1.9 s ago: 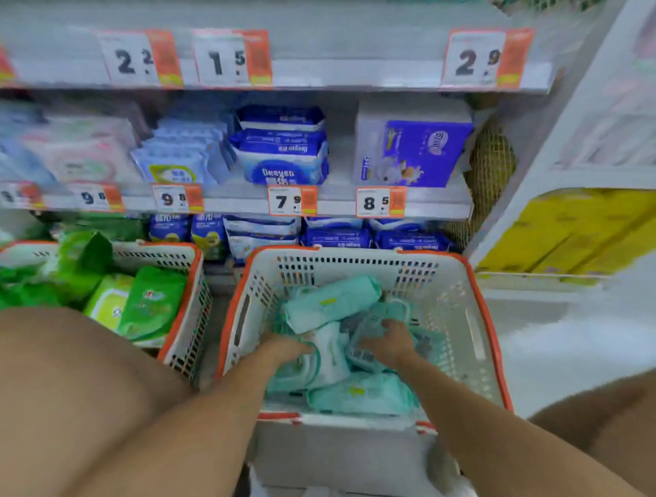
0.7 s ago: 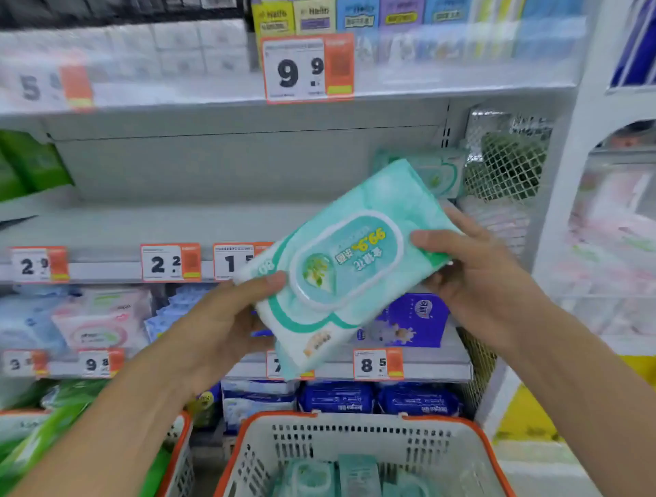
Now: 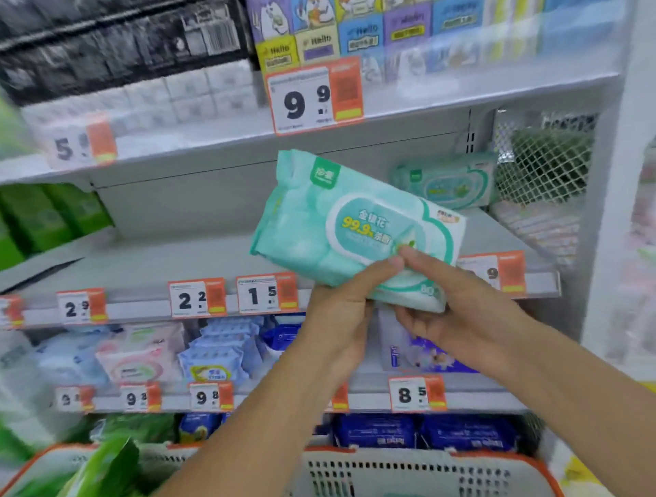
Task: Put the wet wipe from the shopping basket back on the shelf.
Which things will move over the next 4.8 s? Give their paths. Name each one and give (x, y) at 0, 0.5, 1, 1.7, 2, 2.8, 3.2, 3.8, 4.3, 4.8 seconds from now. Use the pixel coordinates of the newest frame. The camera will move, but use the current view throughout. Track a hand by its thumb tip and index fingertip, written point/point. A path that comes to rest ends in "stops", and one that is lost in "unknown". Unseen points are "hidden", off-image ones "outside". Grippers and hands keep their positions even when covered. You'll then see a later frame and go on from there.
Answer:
large teal wet wipe pack: (359, 232) (444, 203) (447, 195) hidden hidden hidden (452, 181) (452, 181) hidden hidden
large teal wet wipe pack: hidden hidden hidden outside outside outside (361, 373) (436, 214) (456, 206) (466, 194)
left hand: (396, 256)/(381, 231) (406, 200)/(396, 188) (421, 197)/(406, 184) outside outside outside (326, 385)/(305, 324) (414, 222)/(398, 202) (470, 215)/(428, 195) (404, 335)/(402, 370)
right hand: (406, 257)/(388, 249) (452, 209)/(492, 194) (466, 195)/(498, 178) outside outside outside (391, 410)/(374, 359) (451, 198)/(471, 186) (496, 181)/(537, 160) (405, 322)/(394, 319)

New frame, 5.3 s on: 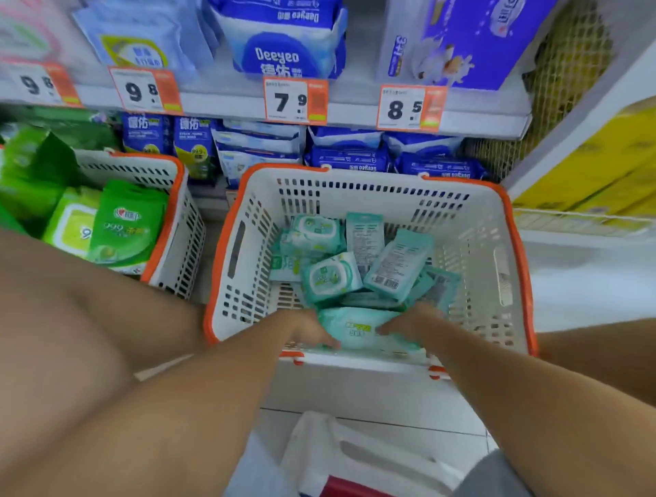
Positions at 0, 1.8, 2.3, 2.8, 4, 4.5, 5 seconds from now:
large teal wet wipe pack: (367, 330) outside hidden outside hidden hidden hidden
small teal wipe pack with white lid: (332, 277) hidden hidden hidden (336, 306) (338, 308) (333, 293)
slim teal wipe packet: (398, 264) hidden hidden hidden (387, 294) (382, 291) (387, 295)
left hand: (342, 345)/(322, 323) outside unknown
right hand: (370, 344)/(409, 320) outside unknown

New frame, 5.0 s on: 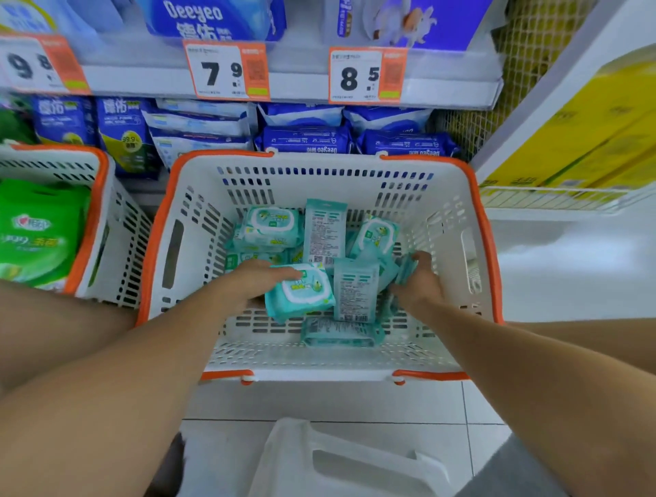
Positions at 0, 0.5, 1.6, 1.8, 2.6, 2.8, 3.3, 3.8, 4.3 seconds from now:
small teal wipe pack with white lid: (299, 291) (270, 210) (263, 45) outside hidden hidden hidden outside hidden
small teal wipe pack with white lid: (374, 239) (374, 239) (377, 114) outside outside outside outside outside outside
slim teal wipe packet: (402, 279) (406, 254) stops
left hand: (303, 272)/(287, 273) (262, 200)/(267, 205) (265, 13)/(263, 22) outside unknown
right hand: (393, 287)/(411, 257) (405, 245)/(426, 231) (343, 126)/(332, 62) outside outside outside outside outside outside

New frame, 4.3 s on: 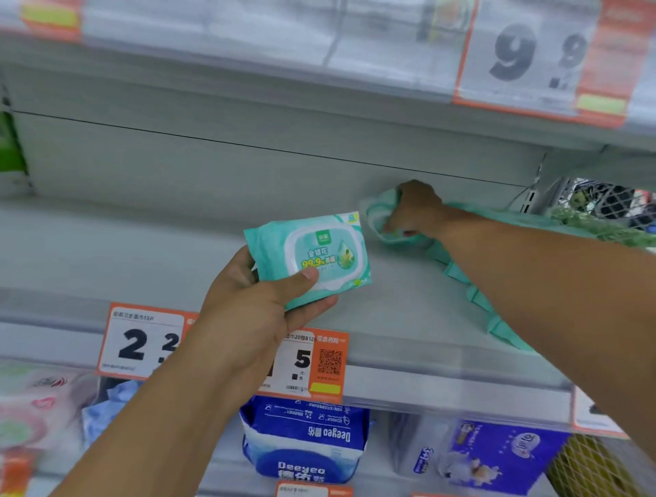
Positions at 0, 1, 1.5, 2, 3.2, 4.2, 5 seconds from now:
small teal wipe pack with white lid: (310, 258) (320, 259) (396, 233) (401, 236) hidden hidden hidden
left hand: (319, 272)/(305, 233) (326, 269)/(316, 234) (350, 334)/(327, 304) (353, 331)/(322, 306) outside outside outside
right hand: (385, 231)/(394, 213) (335, 243)/(320, 245) (404, 239)/(397, 201) (404, 230)/(387, 188) outside outside outside

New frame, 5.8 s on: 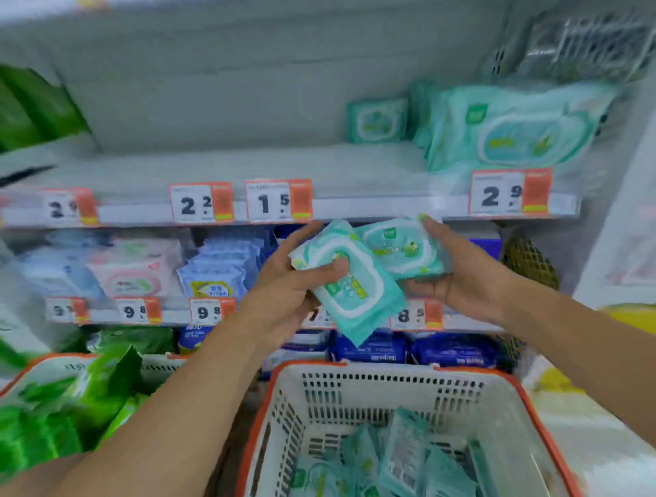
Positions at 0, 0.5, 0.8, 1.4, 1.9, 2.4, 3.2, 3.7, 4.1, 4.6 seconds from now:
small teal wipe pack with white lid: (346, 281) (316, 194) (297, 172) (288, 173) (295, 156) (312, 131) (375, 128) (384, 124) stops
small teal wipe pack with white lid: (402, 249) (410, 152) (347, 123) (371, 123) (329, 88) hidden hidden hidden hidden hidden
slim teal wipe packet: (404, 451) (404, 451) (404, 451) (404, 451) (404, 451) (404, 451) (404, 451) (404, 451) (404, 451) (413, 473)
slim teal wipe packet: (447, 475) (447, 475) (447, 475) (447, 475) (447, 475) (447, 475) (447, 475) (447, 475) (440, 495) outside
left hand: (349, 274)/(332, 227) (300, 156)/(313, 158) (274, 132)/(295, 142) (265, 129)/(282, 146) (256, 128)/(285, 133) (280, 141)/(274, 120) (294, 170)/(298, 197) (349, 263)/(349, 257) outside/(361, 493) outside/(405, 443)
right hand: (416, 228)/(394, 237) (421, 145)/(412, 130) (341, 113)/(359, 105) (367, 129)/(352, 125) (272, 129)/(260, 139) (326, 147)/(307, 111) (348, 135)/(346, 108) (369, 222)/(369, 239) outside/(444, 467) (402, 446)/(408, 449)

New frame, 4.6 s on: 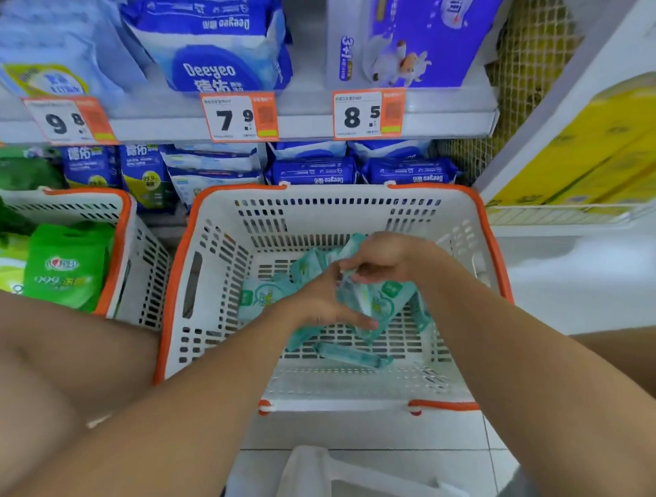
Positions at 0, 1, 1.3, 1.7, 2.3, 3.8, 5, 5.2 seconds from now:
slim teal wipe packet: (354, 287) (301, 263) (262, 246) (258, 249) (175, 39) hidden hidden hidden
slim teal wipe packet: (387, 304) (336, 277) (301, 260) (290, 272) (236, 75) hidden hidden hidden
slim teal wipe packet: hidden (372, 277) (355, 282) (357, 261) (351, 42) outside outside outside
left hand: (380, 318)/(347, 263) (325, 247)/(334, 248) (312, 251)/(271, 245) (301, 262)/(255, 238) (263, 87)/outside outside outside outside
right hand: (342, 265)/(348, 267) (337, 258)/(336, 246) (343, 260)/(385, 243) (356, 273)/(350, 267) (367, 61)/(331, 53) outside outside outside

